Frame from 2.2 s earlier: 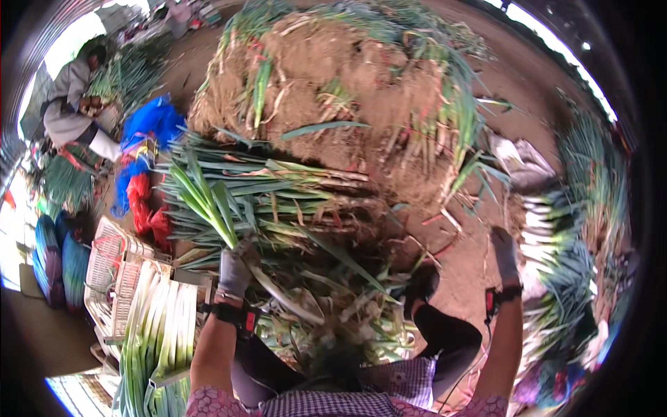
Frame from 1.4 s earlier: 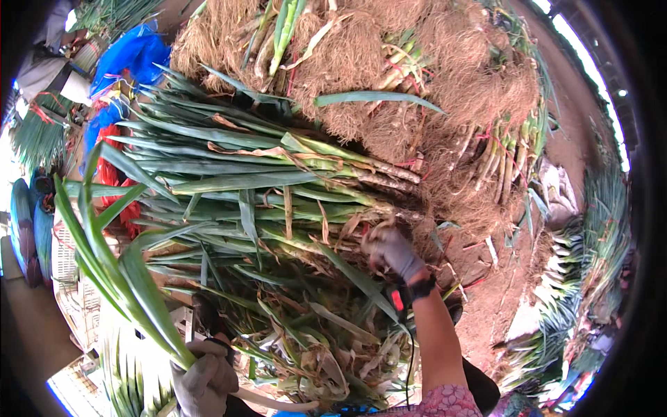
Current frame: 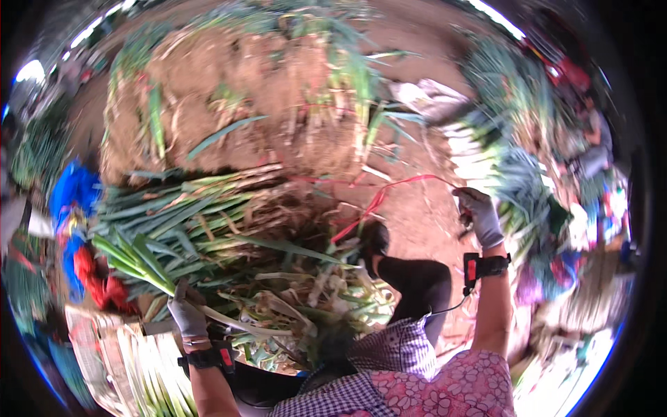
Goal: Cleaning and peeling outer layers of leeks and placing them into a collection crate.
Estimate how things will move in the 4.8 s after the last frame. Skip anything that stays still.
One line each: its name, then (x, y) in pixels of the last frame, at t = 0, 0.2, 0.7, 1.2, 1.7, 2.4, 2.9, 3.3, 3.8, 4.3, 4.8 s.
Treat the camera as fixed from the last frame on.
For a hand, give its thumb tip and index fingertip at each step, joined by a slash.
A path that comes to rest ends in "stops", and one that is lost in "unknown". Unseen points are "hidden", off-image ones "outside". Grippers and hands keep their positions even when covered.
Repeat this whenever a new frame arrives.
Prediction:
slender peeled leek: (177, 294) (178, 293) (183, 294) (162, 313) (160, 310) (165, 300) (153, 316) (162, 310) (166, 296) (148, 294) (175, 308)
thick leek: (208, 186) (208, 186) (208, 186) (199, 187) (192, 193) (169, 275) (168, 298) (183, 301) (184, 296) (162, 297) (190, 287)
red tie string: (391, 188) (500, 260) hidden hidden hidden hidden hidden hidden hidden hidden hidden
left hand: (176, 279)/(186, 289) (177, 276)/(184, 291) (183, 280)/(189, 286) (165, 302)/(171, 299) (164, 297)/(171, 295) (166, 289)/(177, 289) (157, 306)/(160, 299) (169, 300)/(170, 299) (170, 286)/(172, 286) (143, 282)/(151, 284) (179, 293)/(182, 286)
right hand: (458, 194)/(451, 196) (507, 274)/(505, 283) (477, 240)/(478, 238) (237, 190)/(237, 178) (236, 197)/(240, 185) (247, 325)/(248, 305) (180, 325)/(179, 305) (187, 325)/(187, 303) (232, 327)/(227, 316) (256, 335)/(245, 323) (237, 320)/(228, 292)

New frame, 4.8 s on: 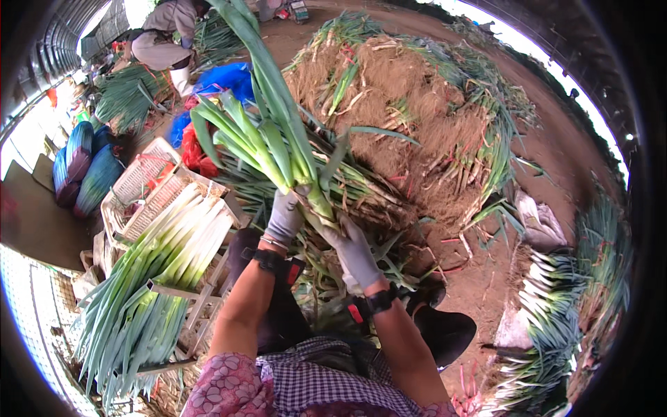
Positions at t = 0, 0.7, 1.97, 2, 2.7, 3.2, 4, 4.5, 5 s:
slender peeled leek: (286, 190) (276, 188) (259, 182) (259, 182) (246, 175) (262, 187) (248, 168) (261, 170) (249, 169)
thick leek: (308, 188) (295, 190) (278, 185) (276, 184) (260, 171) (264, 157) (256, 165) (269, 168) (261, 164)
peeled leek outer layers: hidden hidden hidden hidden hidden hidden (303, 235) (302, 231) (346, 300)
left hand: (300, 183)/(304, 182) (289, 191)/(294, 186) (271, 183)/(278, 173) (269, 182)/(277, 172) (260, 174)/(264, 177) (276, 186)/(279, 191) (260, 157)/(261, 167) (274, 163)/(275, 170) (257, 156)/(261, 164)
right hand: (322, 230)/(330, 212) (288, 209)/(295, 202) (288, 228)/(289, 222) (283, 226)/(284, 218) (326, 264)/(335, 256) (279, 220)/(288, 221) (296, 231)/(300, 201) (311, 234)/(313, 225) (347, 291)/(352, 283)

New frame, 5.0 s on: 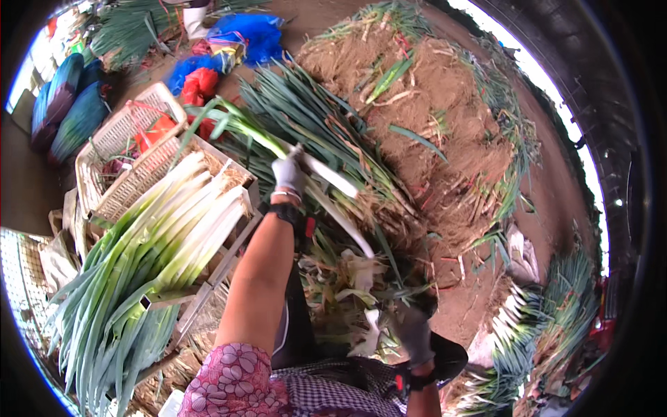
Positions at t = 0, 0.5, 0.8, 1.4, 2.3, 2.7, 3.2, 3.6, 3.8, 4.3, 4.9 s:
slender peeled leek: (281, 155) (286, 154) (359, 194) (407, 216) (103, 268) (123, 267) (98, 278) (75, 287) (75, 287) (75, 287) (114, 310)
thick leek: (297, 153) (298, 145) (370, 184) (428, 206) (106, 272) (115, 259) (95, 280) (61, 270) (82, 248) (84, 257) (84, 257)
peeled leek outer layers: (377, 328) hidden hidden hidden (328, 245) (296, 248) (220, 222) hidden hidden hidden hidden
left hand: (295, 141)/(298, 154) (293, 139)/(308, 142) (375, 183)/(384, 184) (436, 219)/(447, 182) (107, 274)/(96, 260) (118, 271)/(108, 262) (111, 279)/(106, 272) (66, 267)/(66, 271) (86, 239)/(85, 239) (78, 283)/(78, 284) (66, 331)/(69, 337)
right hand: (379, 320)/(385, 311) (394, 269)/(402, 251) (405, 262)/(416, 249) (582, 258)/(575, 204) (335, 242)/(322, 234) (300, 239)/(291, 234) (205, 203)/(205, 196) (433, 222)/(430, 221) (402, 249)/(399, 249) (361, 249)/(361, 245) (358, 263)/(355, 262)

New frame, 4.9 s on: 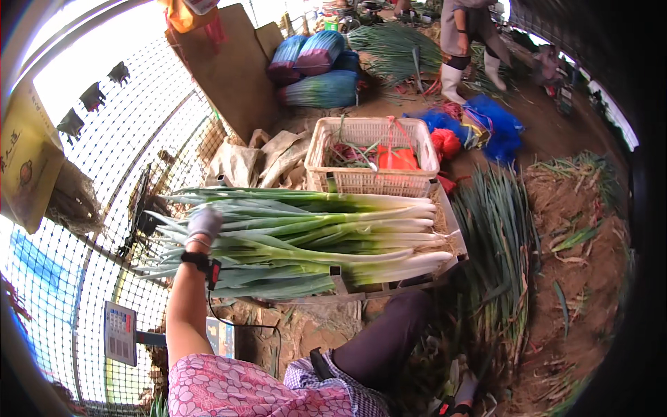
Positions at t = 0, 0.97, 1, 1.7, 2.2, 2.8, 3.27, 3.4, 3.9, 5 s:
slender peeled leek: (297, 252) (358, 229) (358, 229) (358, 229) (358, 229) (359, 234) (354, 215) (354, 222) (362, 216) (368, 216)
thick leek: (297, 199) (322, 201) (321, 201) (338, 201) (338, 201) (338, 201) (338, 201) (338, 201) (338, 201) hidden
left hand: (212, 212)/(207, 217) (329, 202)/(326, 200) (319, 196)/(317, 194) (337, 228)/(335, 216) (346, 208)/(359, 201) (346, 243)/(352, 232) (351, 224)/(353, 223) (350, 232)/(354, 230) (352, 233)/(363, 221) (359, 218)/(367, 207)
right hand: (462, 369)/(459, 368) (453, 367)/(453, 362) (453, 365)/(453, 359) (448, 365)/(450, 358) (446, 370)/(446, 366) (444, 368)/(445, 363) (445, 369)/(447, 364) (443, 367)/(445, 363) (441, 364)/(443, 360) (459, 356)/(459, 354)

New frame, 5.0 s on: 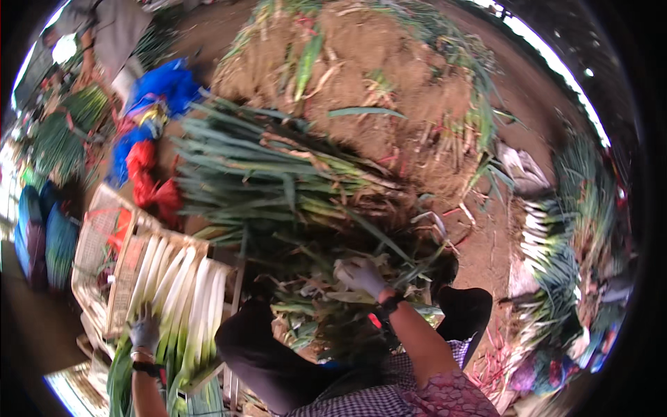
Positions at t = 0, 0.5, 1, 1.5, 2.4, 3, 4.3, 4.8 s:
leek with long fanned leaves: (302, 167) (302, 167) (310, 169) (307, 180) (283, 194) (300, 206) (265, 215) (294, 223)
peeled leek outer layers: (346, 271) (359, 269) (359, 269) (359, 269) hidden hidden hidden hidden
left hand: (148, 319)/(140, 303) (313, 252)/(314, 236) (336, 264)/(336, 252) (333, 261)/(331, 252) (273, 213)/(280, 205) (295, 224)/(294, 209) (246, 212)/(261, 219) (278, 221)/(284, 216)
right hand: (338, 265)/(337, 262) (368, 196)/(376, 181) (361, 192)/(368, 176) (353, 218)/(360, 208) (318, 248)/(316, 237) (298, 258)/(300, 236) (342, 303)/(340, 298) (321, 283)/(321, 263)

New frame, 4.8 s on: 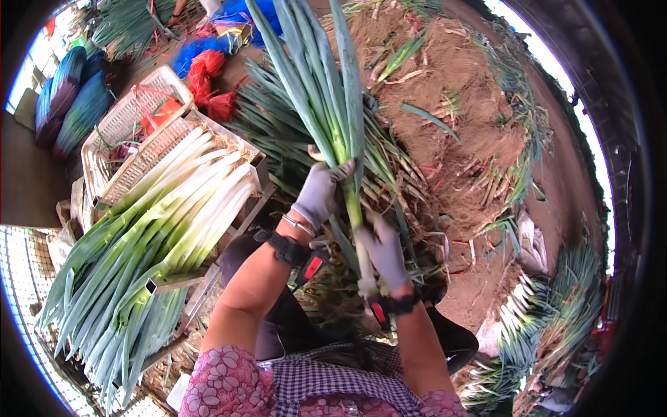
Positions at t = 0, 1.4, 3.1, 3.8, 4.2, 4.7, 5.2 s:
leek with long fanned leaves: (346, 172) (333, 168) (453, 238) (136, 263) (143, 261) (151, 244) (151, 244)
left hand: (345, 157)/(349, 157) (369, 185)/(372, 186) (447, 246)/(460, 230) (137, 279)/(127, 275) (143, 288)/(133, 260) (154, 281)/(148, 252) (237, 219)/(244, 186)
right hand: (351, 230)/(357, 214) (389, 254)/(386, 239) (551, 292)/(550, 286) (356, 249)/(352, 236) (345, 267)/(339, 258) (325, 270)/(322, 262) (370, 232)/(370, 226)

